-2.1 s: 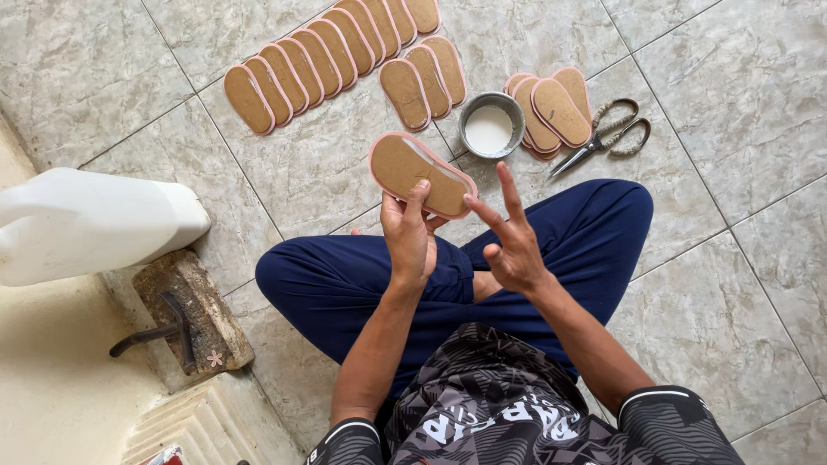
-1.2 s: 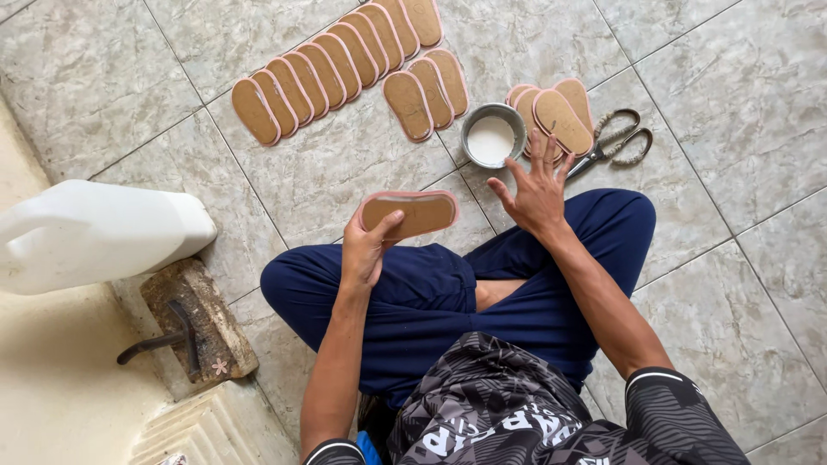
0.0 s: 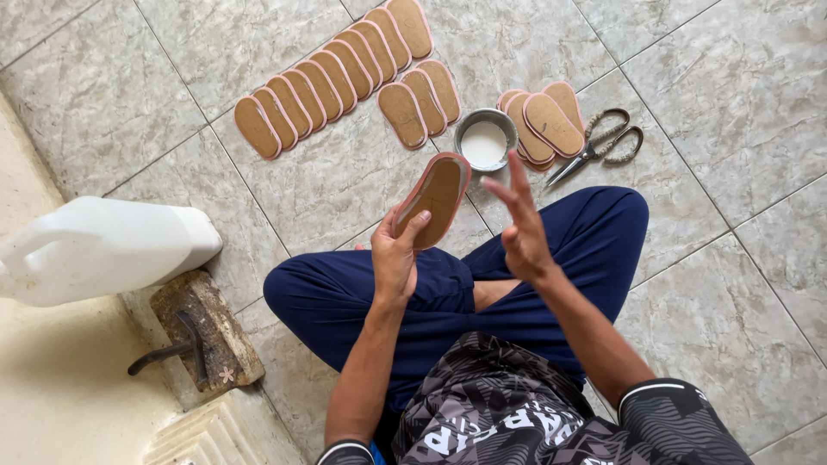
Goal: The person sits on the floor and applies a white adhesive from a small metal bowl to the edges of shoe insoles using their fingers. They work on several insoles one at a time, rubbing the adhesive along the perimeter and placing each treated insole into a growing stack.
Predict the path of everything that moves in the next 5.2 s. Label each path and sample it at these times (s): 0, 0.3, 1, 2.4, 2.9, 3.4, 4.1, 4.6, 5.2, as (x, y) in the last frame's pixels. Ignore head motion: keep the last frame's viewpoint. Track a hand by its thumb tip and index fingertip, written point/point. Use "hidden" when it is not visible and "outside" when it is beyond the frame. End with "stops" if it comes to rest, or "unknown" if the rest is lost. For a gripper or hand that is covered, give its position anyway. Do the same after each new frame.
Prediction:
brown insole with pink edging: (433, 200) (443, 207) (438, 196) (434, 180) (442, 175) (426, 181) (445, 230) (435, 228) (439, 215)
left hand: (423, 216)/(416, 196) (432, 221)/(428, 202) (439, 215)/(438, 199) (432, 192)/(435, 176) (443, 186)/(442, 167) (432, 185)/(429, 171) (445, 226)/(441, 197) (443, 212)/(445, 198) (439, 196)/(438, 187)
right hand: (507, 230)/(480, 184) (505, 217)/(473, 176) (478, 229)/(458, 183) (541, 185)/(492, 171) (514, 238)/(475, 200) (504, 234)/(476, 190) (475, 218)/(483, 153) (503, 224)/(472, 204) (486, 236)/(466, 211)

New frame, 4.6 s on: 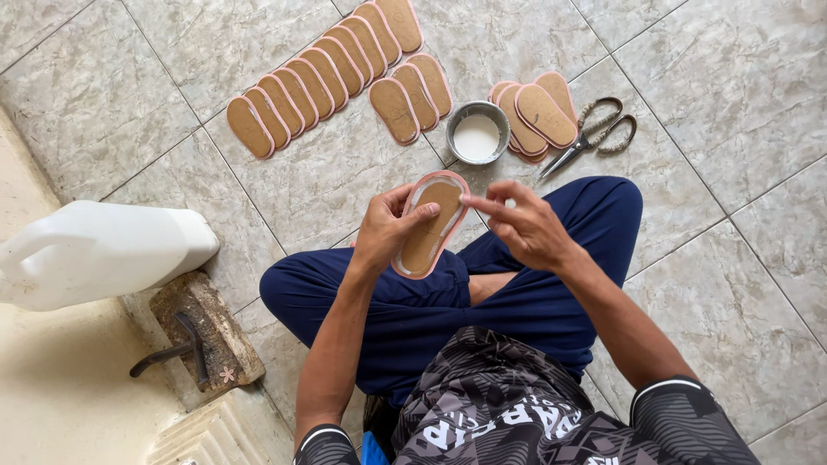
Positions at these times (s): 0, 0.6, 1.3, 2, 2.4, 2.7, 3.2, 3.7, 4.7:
brown insole with pink edging: (429, 223) (433, 211) (426, 197) (386, 199) (398, 183) (421, 198) (423, 192) (401, 180) (424, 193)
left hand: (436, 208)/(438, 193) (431, 192)/(431, 182) (419, 178)/(416, 167) (370, 195)/(363, 187) (381, 180)/(375, 164) (409, 186)/(407, 169) (408, 181)/(403, 166) (381, 181)/(365, 175) (416, 209)/(407, 193)
right hand: (497, 218)/(465, 199) (481, 230)/(459, 206) (470, 213)/(458, 181) (457, 154)/(475, 132) (483, 173)/(501, 168) (540, 183)/(475, 166) (504, 213)/(449, 188) (488, 192)/(454, 176) (472, 204)/(456, 164)

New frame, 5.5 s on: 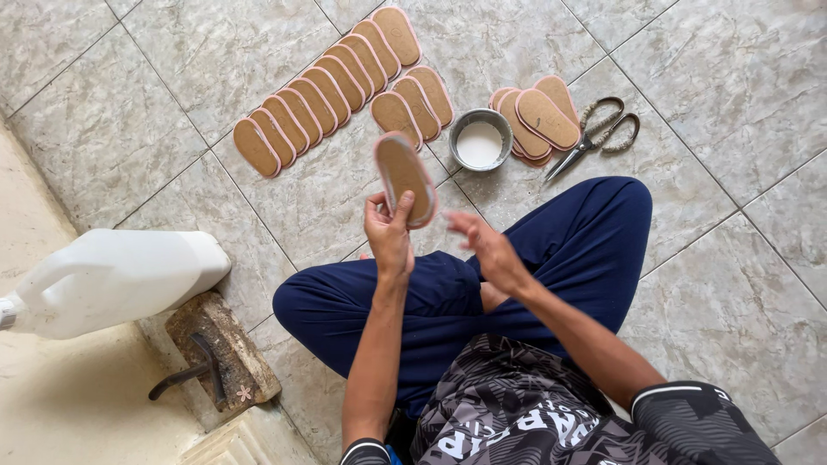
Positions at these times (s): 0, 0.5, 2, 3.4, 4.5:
brown insole with pink edging: (404, 180) (393, 218) (434, 200) (385, 130) (385, 130)
pink-edged brown insole with dark mark: (548, 119) (548, 119) (548, 119) (544, 118) (420, 215)
left hand: (409, 197)/(396, 191) (395, 215)/(392, 209) (425, 211)/(415, 193) (363, 164)/(375, 186) (421, 220)/(419, 206)
right hand: (473, 222)/(451, 202) (465, 170)/(479, 143) (514, 194)/(473, 176) (527, 135)/(571, 78) (467, 175)/(481, 147)

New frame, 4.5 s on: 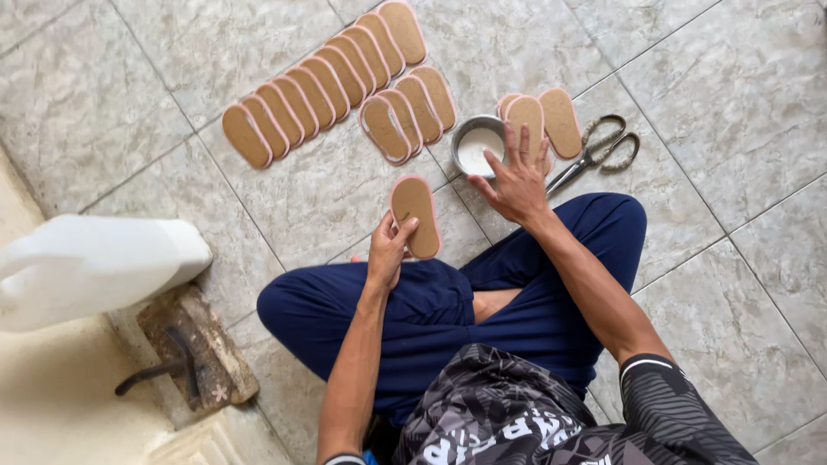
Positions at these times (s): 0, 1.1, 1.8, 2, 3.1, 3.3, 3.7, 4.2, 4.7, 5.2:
pink-edged brown insole with dark mark: (415, 217) (438, 215) (421, 196) (418, 199) (372, 215) (379, 220) (413, 210) (430, 222) (436, 209) (429, 200)
left hand: (414, 221)/(412, 206) (431, 220)/(430, 193) (418, 203)/(412, 179) (416, 205)/(401, 182) (375, 220)/(366, 210) (369, 221)/(367, 212) (404, 222)/(402, 202) (419, 231)/(419, 213) (426, 217)/(424, 204) (423, 209)/(417, 200)
right hand: (464, 179)/(479, 151) (497, 262)/(456, 219) (473, 275)/(450, 226) (471, 270)/(456, 218) (461, 168)/(479, 147) (461, 172)/(477, 144) (519, 179)/(492, 171) (520, 222)/(471, 191) (496, 243)/(466, 197) (470, 270)/(450, 223)

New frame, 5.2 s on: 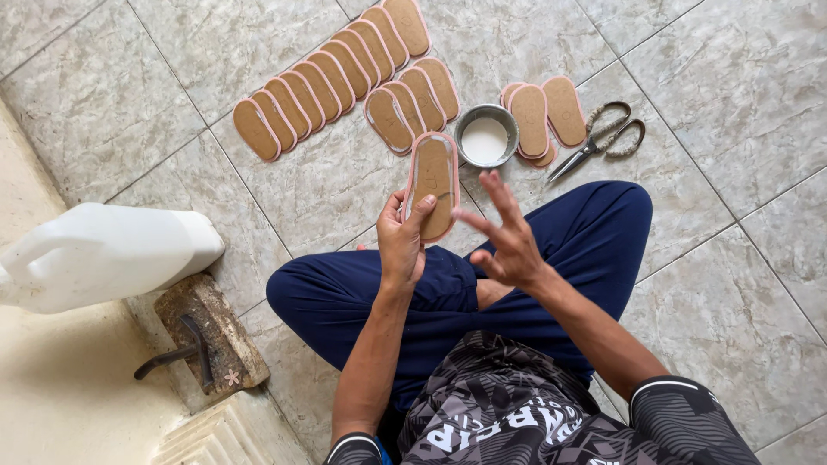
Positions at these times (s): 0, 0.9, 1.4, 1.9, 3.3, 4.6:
pink-edged brown insole with dark mark: (432, 187) (394, 208) (420, 188) (410, 184) (430, 223) (411, 183)
left hand: (427, 198)/(421, 190) (400, 211)/(388, 197) (422, 195)/(416, 177) (414, 186)/(405, 167) (430, 211)/(434, 199) (405, 173)/(403, 163)
right hand: (474, 257)/(454, 212) (469, 167)/(484, 140) (505, 218)/(458, 192) (493, 240)/(457, 202) (485, 228)/(459, 204) (456, 238)/(440, 210)

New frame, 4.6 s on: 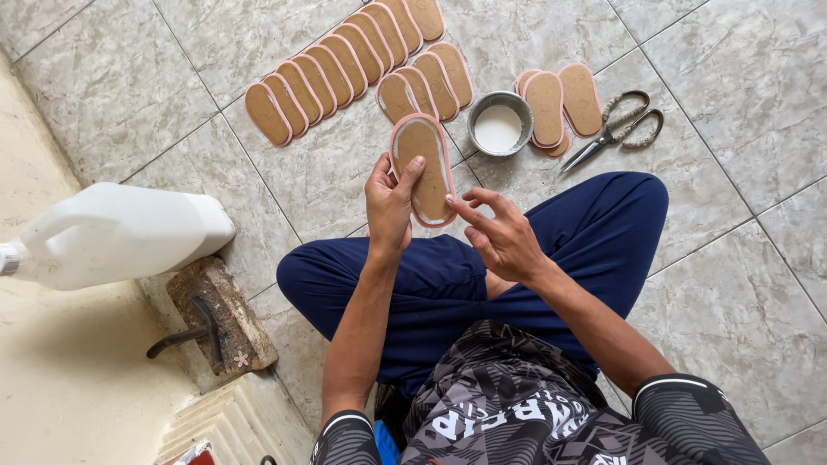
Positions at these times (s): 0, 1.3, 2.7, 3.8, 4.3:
pink-edged brown insole with dark mark: (423, 171) (420, 180) (447, 206) (427, 181) (429, 178)
left hand: (417, 160)/(415, 150) (409, 178)/(402, 169) (442, 192)/(442, 177) (411, 188)/(401, 171) (416, 190)/(401, 176)
right hand: (466, 227)/(451, 198) (478, 219)/(460, 200) (527, 188)/(471, 170) (515, 185)/(479, 157) (491, 178)/(478, 160)

